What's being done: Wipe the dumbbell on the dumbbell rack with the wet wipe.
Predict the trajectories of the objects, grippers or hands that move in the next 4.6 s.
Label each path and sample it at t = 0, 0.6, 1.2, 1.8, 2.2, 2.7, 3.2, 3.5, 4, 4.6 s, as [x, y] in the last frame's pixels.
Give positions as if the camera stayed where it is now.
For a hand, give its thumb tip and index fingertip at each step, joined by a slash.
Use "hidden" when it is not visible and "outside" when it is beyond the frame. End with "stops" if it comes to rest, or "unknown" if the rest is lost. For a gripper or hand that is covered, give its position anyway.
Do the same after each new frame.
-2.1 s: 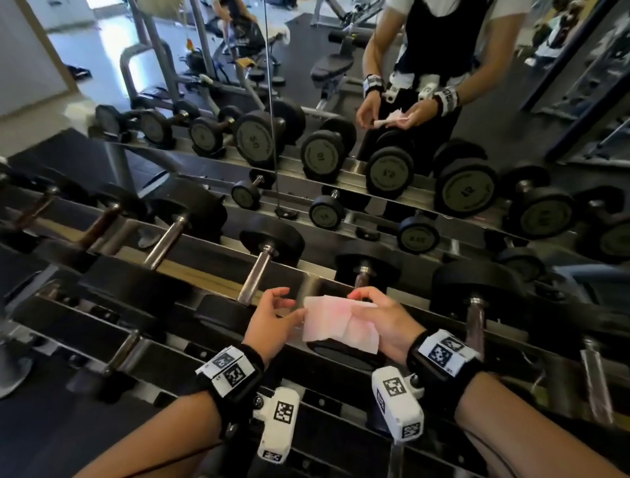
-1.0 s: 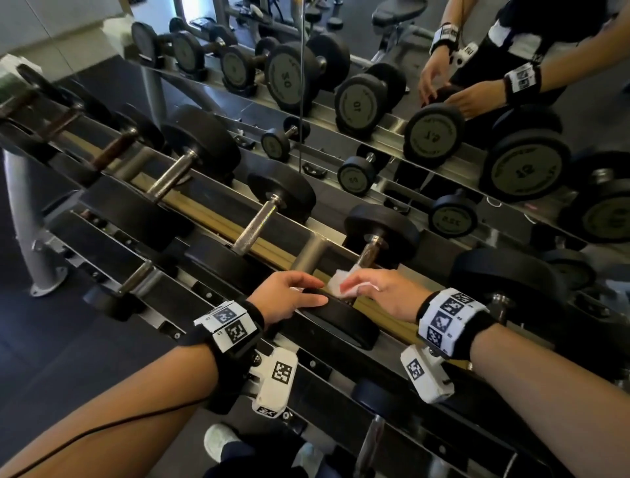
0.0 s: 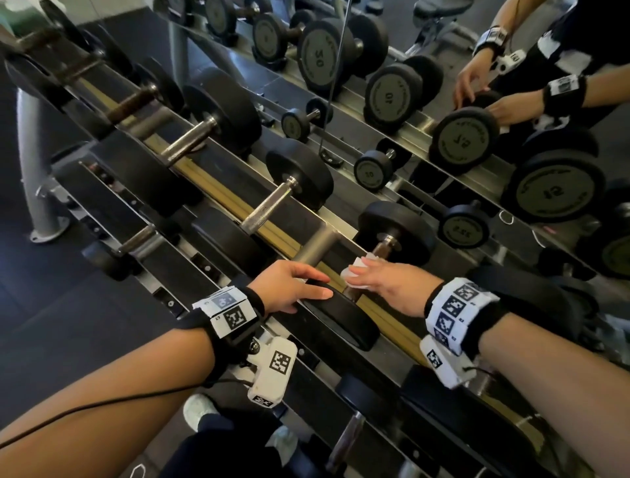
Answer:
pinkish-white wet wipe: [356, 272] [361, 267] [371, 249] [371, 261] [388, 295] [395, 283] [372, 290] [388, 268] [396, 276] [394, 275]
left hand: [331, 293]/[332, 279] [329, 293]/[331, 278] [329, 292]/[329, 280] [328, 292]/[329, 281] [332, 293]/[333, 281] [343, 297]/[349, 283] [339, 295]/[342, 290] stops
right hand: [379, 289]/[344, 278] [389, 275]/[354, 266] [398, 270]/[364, 250] [406, 286]/[370, 252] [387, 292]/[373, 283] [403, 275]/[396, 265] [361, 293]/[355, 290] [381, 271]/[384, 254] [392, 279]/[391, 263] [387, 277]/[382, 260]

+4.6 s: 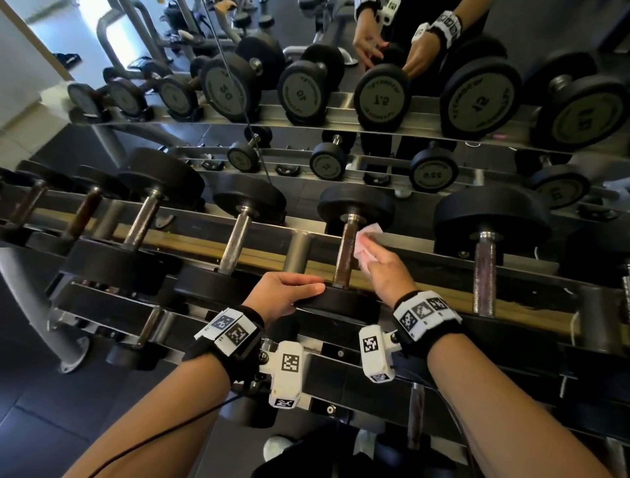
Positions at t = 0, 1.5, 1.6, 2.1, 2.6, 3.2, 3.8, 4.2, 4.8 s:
pinkish-white wet wipe: [366, 246] [362, 274] [367, 275] [362, 278] [361, 277] [360, 277] [361, 277] [363, 257] [343, 268]
left hand: [321, 287]/[322, 279] [320, 286]/[323, 278] [320, 287]/[323, 279] [321, 287]/[324, 279] [320, 286]/[323, 279] [320, 287]/[323, 278] [319, 287]/[323, 278] [320, 287]/[323, 279] [313, 267]/[316, 259]
right hand: [361, 251]/[350, 238] [366, 280]/[347, 253] [368, 273]/[352, 259] [364, 284]/[350, 260] [366, 281]/[350, 261] [360, 276]/[344, 262] [367, 282]/[350, 261] [367, 262]/[353, 238] [335, 256]/[351, 241]

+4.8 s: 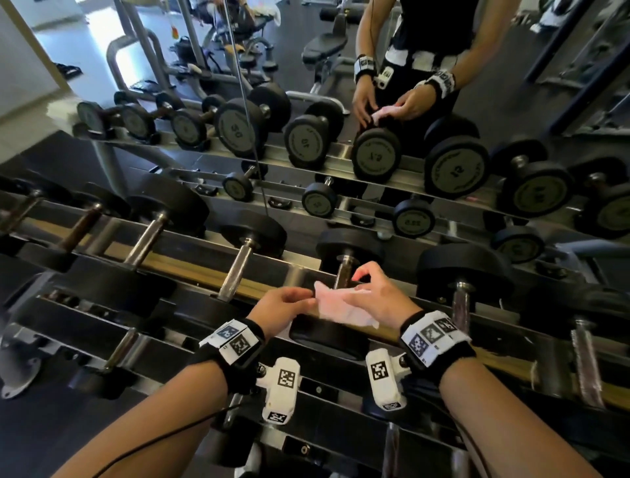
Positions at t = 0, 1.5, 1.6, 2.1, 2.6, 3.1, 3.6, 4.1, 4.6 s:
pinkish-white wet wipe: [343, 306] [300, 287] [306, 286] [326, 285] [327, 286] [325, 287] [325, 289] [326, 287] [319, 278]
left hand: [313, 302]/[315, 294] [298, 280]/[311, 271] [303, 280]/[316, 269] [329, 281]/[335, 265] [325, 288]/[337, 269] [324, 288]/[338, 266] [324, 288]/[340, 267] [327, 285]/[342, 264] [314, 278]/[334, 261]
right hand: [336, 294]/[350, 282] [334, 308]/[341, 297] [333, 314]/[336, 306] [338, 313]/[338, 311] [338, 314]/[340, 320] [337, 322]/[341, 327] [334, 325]/[341, 327] [324, 330]/[344, 319] [326, 331]/[343, 323]

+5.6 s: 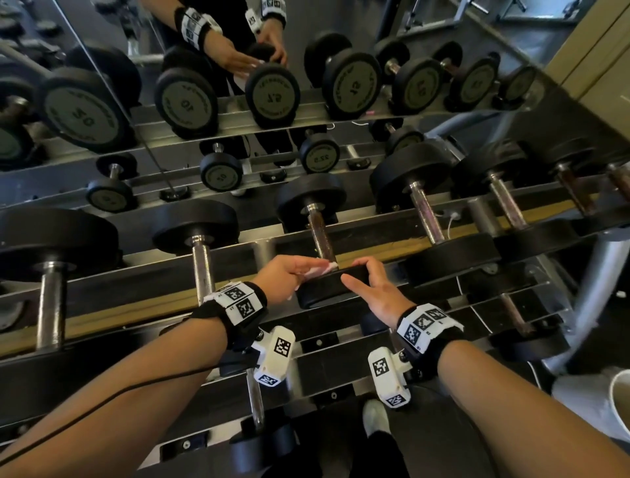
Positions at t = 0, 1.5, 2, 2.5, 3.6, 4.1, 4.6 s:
pinkish-white wet wipe: [320, 270] [419, 198] [423, 230] [425, 213] [408, 237] stops
left hand: [299, 281]/[327, 265] [411, 203]/[425, 188] [418, 225]/[441, 217] [419, 222]/[438, 205] [410, 232]/[420, 221] [406, 223]/[412, 207] [410, 227]/[396, 209]
right hand: [342, 280]/[349, 268] [472, 237]/[464, 230] [470, 238]/[466, 228] [471, 238]/[468, 228] [465, 235]/[471, 227] [467, 239]/[470, 227] [469, 239]/[472, 226]

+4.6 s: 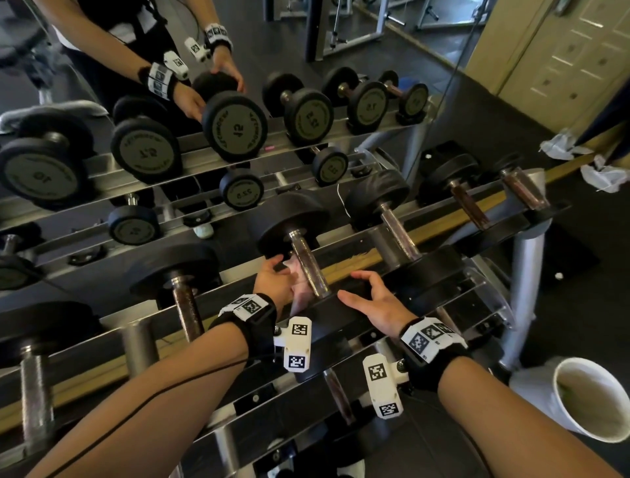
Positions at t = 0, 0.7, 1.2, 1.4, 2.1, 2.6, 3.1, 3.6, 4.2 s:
pinkish-white wet wipe: [298, 284] [300, 281] [294, 276] [300, 280] [297, 273] [293, 269] [304, 299] [297, 282] [303, 289]
left hand: [295, 279]/[283, 260] [294, 287]/[298, 274] [293, 275]/[289, 266] [303, 273]/[297, 253] [296, 260]/[299, 248] [292, 260]/[297, 249] [310, 294]/[319, 293] [301, 273]/[299, 257] [301, 283]/[305, 269]

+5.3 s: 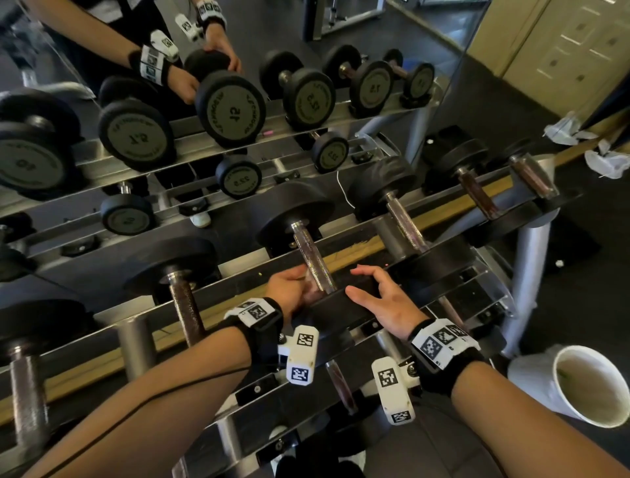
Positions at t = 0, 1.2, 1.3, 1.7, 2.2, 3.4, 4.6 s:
pinkish-white wet wipe: [310, 289] [300, 272] [302, 273] [295, 271] [306, 287] [353, 239] [329, 244]
left hand: [311, 284]/[317, 270] [295, 274]/[296, 251] [300, 276]/[299, 252] [285, 273]/[291, 251] [306, 286]/[314, 271] [337, 231]/[333, 222] [339, 294]/[326, 280]
right hand: [349, 293]/[351, 273] [348, 291]/[352, 271] [346, 290]/[351, 272] [347, 291]/[351, 273] [346, 291]/[352, 273] [352, 222]/[361, 223] [330, 239]/[318, 227]

